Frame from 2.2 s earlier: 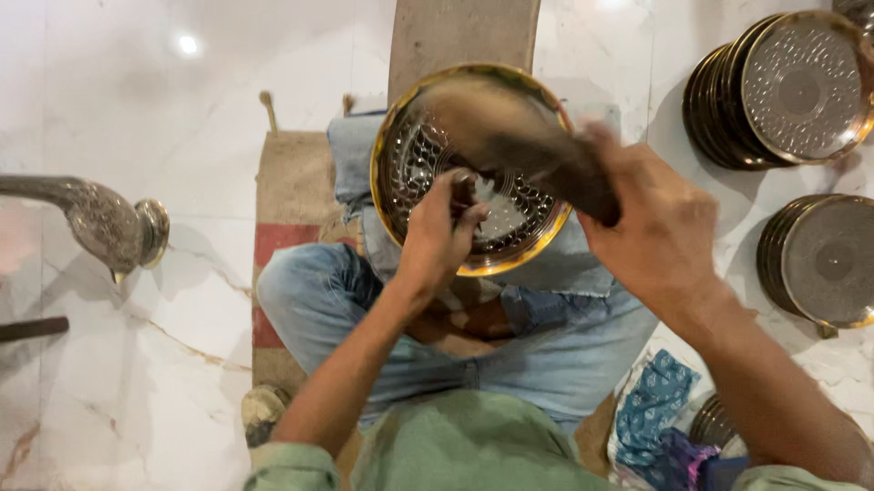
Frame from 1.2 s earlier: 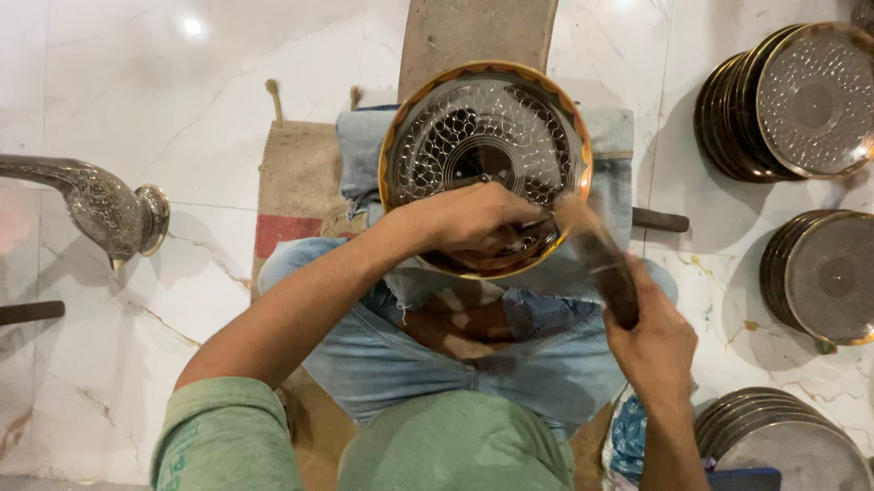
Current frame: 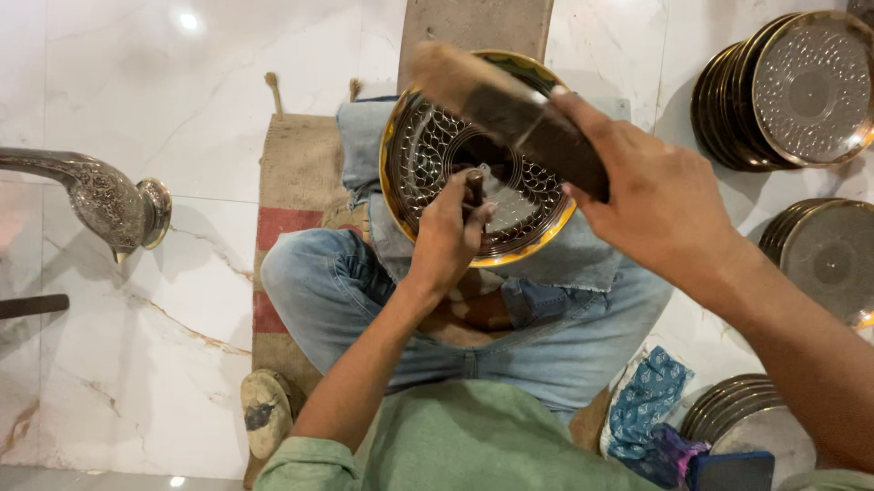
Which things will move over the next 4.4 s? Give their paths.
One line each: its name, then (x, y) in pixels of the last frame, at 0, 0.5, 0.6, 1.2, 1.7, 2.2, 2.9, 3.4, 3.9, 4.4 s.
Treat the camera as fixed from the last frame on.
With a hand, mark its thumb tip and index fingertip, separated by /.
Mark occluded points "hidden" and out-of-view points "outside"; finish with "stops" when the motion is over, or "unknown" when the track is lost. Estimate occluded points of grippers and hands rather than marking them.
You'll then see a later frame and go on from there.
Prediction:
wooden striking stick: (574, 157) (624, 176) (606, 165) (636, 245) (626, 287) (656, 180) (648, 313) (636, 312) (643, 209) (583, 195)
small metal chisel: (472, 191) (478, 193) (484, 189) (518, 204) (513, 189) (506, 192) (539, 248) (533, 239) (479, 203) (389, 213)
left hand: (487, 205)/(472, 173) (488, 208)/(483, 176) (491, 208)/(491, 177) (514, 227)/(524, 197) (518, 221)/(529, 180) (509, 216)/(512, 182) (522, 263)/(563, 250) (518, 255)/(550, 240) (483, 217)/(482, 187) (424, 211)/(404, 207)
right hand: (566, 188)/(565, 85) (615, 194)/(576, 121) (616, 196)/(596, 113) (625, 266)/(620, 195) (594, 313)/(648, 255) (636, 211)/(689, 135) (587, 326)/(654, 295) (585, 328)/(641, 293) (625, 222)/(589, 143) (592, 222)/(563, 147)

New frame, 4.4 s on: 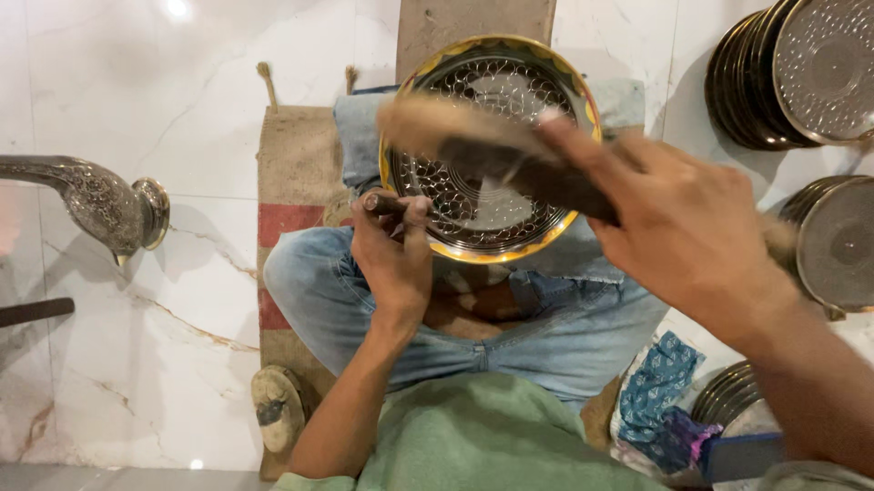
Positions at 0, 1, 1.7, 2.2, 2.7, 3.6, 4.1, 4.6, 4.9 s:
wooden striking stick: (594, 184) (620, 162) (614, 139) (645, 209) (595, 300) (644, 163) (595, 179) (539, 160) (577, 159)
small metal chisel: (392, 206) (419, 214) (421, 217) (480, 194) (528, 234) (450, 200) (426, 239) (418, 238) (427, 238)
left hand: (427, 203)/(407, 200) (437, 208)/(426, 197) (442, 211)/(427, 211) (485, 210)/(490, 184) (508, 250)/(534, 232) (464, 210)/(455, 191) (451, 232)/(430, 227) (444, 224)/(419, 223) (447, 230)/(432, 222)
right hand: (603, 211)/(573, 135) (559, 167)/(481, 104) (547, 173)/(449, 113) (620, 220)/(604, 137) (584, 310)/(643, 268) (606, 182)/(547, 112) (542, 201)/(450, 152) (504, 170)/(419, 113) (523, 194)/(429, 141)

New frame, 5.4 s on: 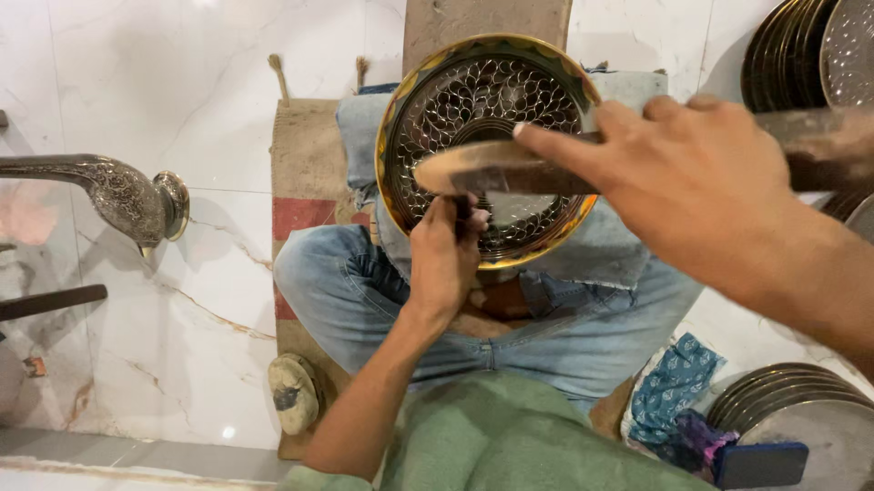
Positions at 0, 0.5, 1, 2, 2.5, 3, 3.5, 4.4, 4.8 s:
wooden striking stick: (655, 161) (679, 247) (648, 291) (607, 147) (680, 182) (639, 318) (674, 327) (649, 259) (649, 257)
small metal chisel: (462, 209) (533, 212) (508, 159) (459, 193) (512, 189) (550, 241) (554, 225) (521, 184) (521, 192)
left hand: (477, 213)/(470, 202) (526, 232)/(527, 214) (525, 182)/(532, 155) (480, 202)/(464, 186) (505, 216)/(527, 179) (524, 255)/(560, 241) (529, 243)/(570, 221) (523, 209)/(529, 164) (515, 217)/(537, 180)
right hand: (605, 168)/(527, 102) (648, 266)/(704, 197) (597, 308)/(666, 273) (592, 165)/(577, 62) (654, 219)/(658, 133) (596, 321)/(655, 290) (603, 327)/(711, 301) (617, 283)/(681, 206) (629, 272)/(678, 202)

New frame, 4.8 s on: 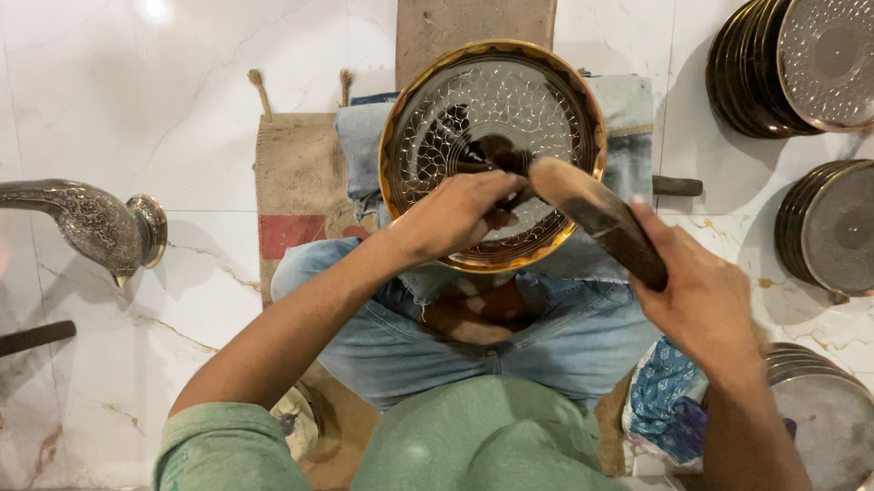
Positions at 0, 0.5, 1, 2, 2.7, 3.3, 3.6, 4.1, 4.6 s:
wooden striking stick: (639, 252) (635, 291) (662, 245) (614, 146) (670, 191) (632, 227) (705, 223) (639, 166) (644, 174)
small metal chisel: (513, 196) (535, 207) (482, 160) (457, 164) (515, 172) (501, 158) (527, 175) (492, 158) (480, 160)
left hand: (509, 221)/(529, 184) (509, 222)/(547, 197) (498, 176)/(499, 139) (478, 180)/(463, 152) (507, 201)/(520, 171) (508, 187)/(516, 150) (510, 200)/(544, 163) (494, 184)/(501, 147) (495, 180)/(489, 141)
right hand: (621, 268)/(663, 198) (596, 307)/(672, 254) (646, 269)/(689, 201) (634, 170)/(565, 85) (621, 240)/(661, 169) (611, 250)/(660, 183) (632, 243)/(732, 201) (646, 202)/(675, 112) (648, 196)/(626, 117)

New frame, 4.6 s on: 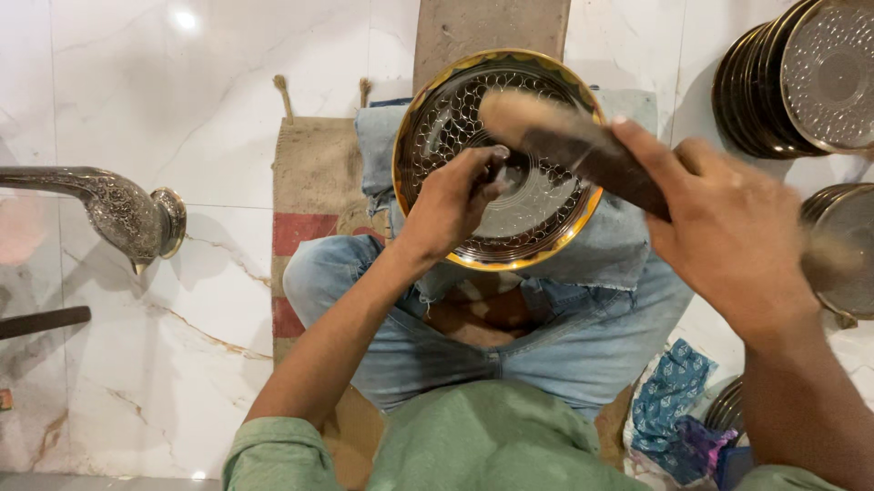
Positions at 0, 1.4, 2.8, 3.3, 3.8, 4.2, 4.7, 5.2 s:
wooden striking stick: (649, 184) (626, 169) (687, 170) (626, 161) (629, 247) (677, 183) (716, 179) (644, 192)
small metal chisel: (490, 168) (467, 189) (488, 185) (444, 207) (509, 206) (488, 196) (496, 198) (471, 202)
left hand: (503, 187)/(500, 150) (483, 208)/(469, 171) (490, 213)/(496, 164) (463, 212)/(448, 192) (502, 230)/(516, 199) (488, 224)/(500, 182) (500, 224)/(498, 175) (477, 218)/(480, 180)
right hand: (652, 206)/(632, 128) (593, 221)/(652, 146) (614, 220)/(670, 154) (577, 170)/(506, 111) (617, 267)/(640, 194) (609, 230)/(659, 161) (618, 208)/(696, 164) (611, 207)/(586, 129)

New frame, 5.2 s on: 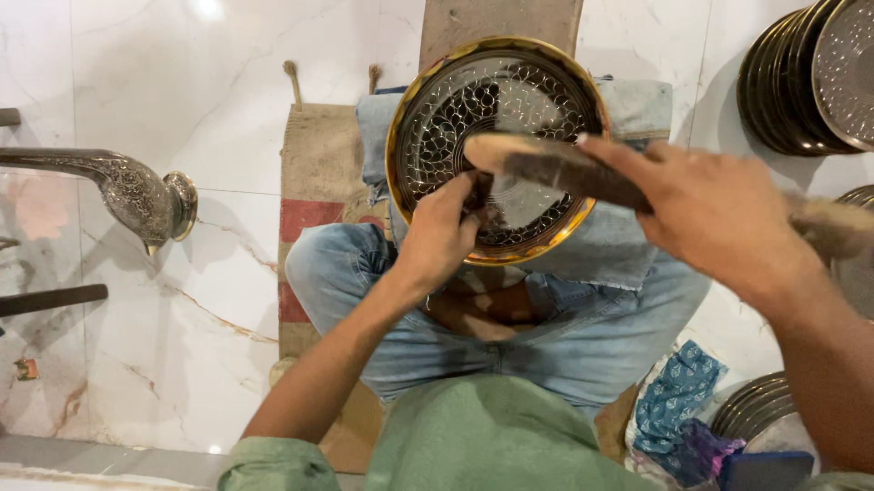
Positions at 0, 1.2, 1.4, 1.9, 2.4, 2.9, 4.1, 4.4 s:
engraved gold-rimmed metal plate: (497, 150) (497, 150) (497, 150) (497, 150) (497, 150) (497, 150) (516, 163) (541, 168)
wooden striking stick: (655, 188) (672, 155) (665, 181) (606, 154) (672, 177) (668, 171) (576, 337) (576, 337)
small metal chisel: (477, 194) (485, 194) (479, 197) (466, 199) (477, 201) (473, 203) (421, 199) (440, 235)
left hand: (483, 211)/(487, 171) (495, 213)/(494, 183) (491, 212)/(485, 180) (488, 210)/(472, 194) (494, 212)/(482, 187) (496, 211)/(477, 193) (443, 204)/(433, 193) (459, 231)/(456, 216)
right hand: (621, 203)/(597, 120) (637, 200)/(681, 98) (631, 203)/(596, 120) (596, 174)/(573, 84) (646, 190)/(577, 121) (632, 175)/(563, 108) (535, 236)/(513, 242) (594, 219)/(574, 224)

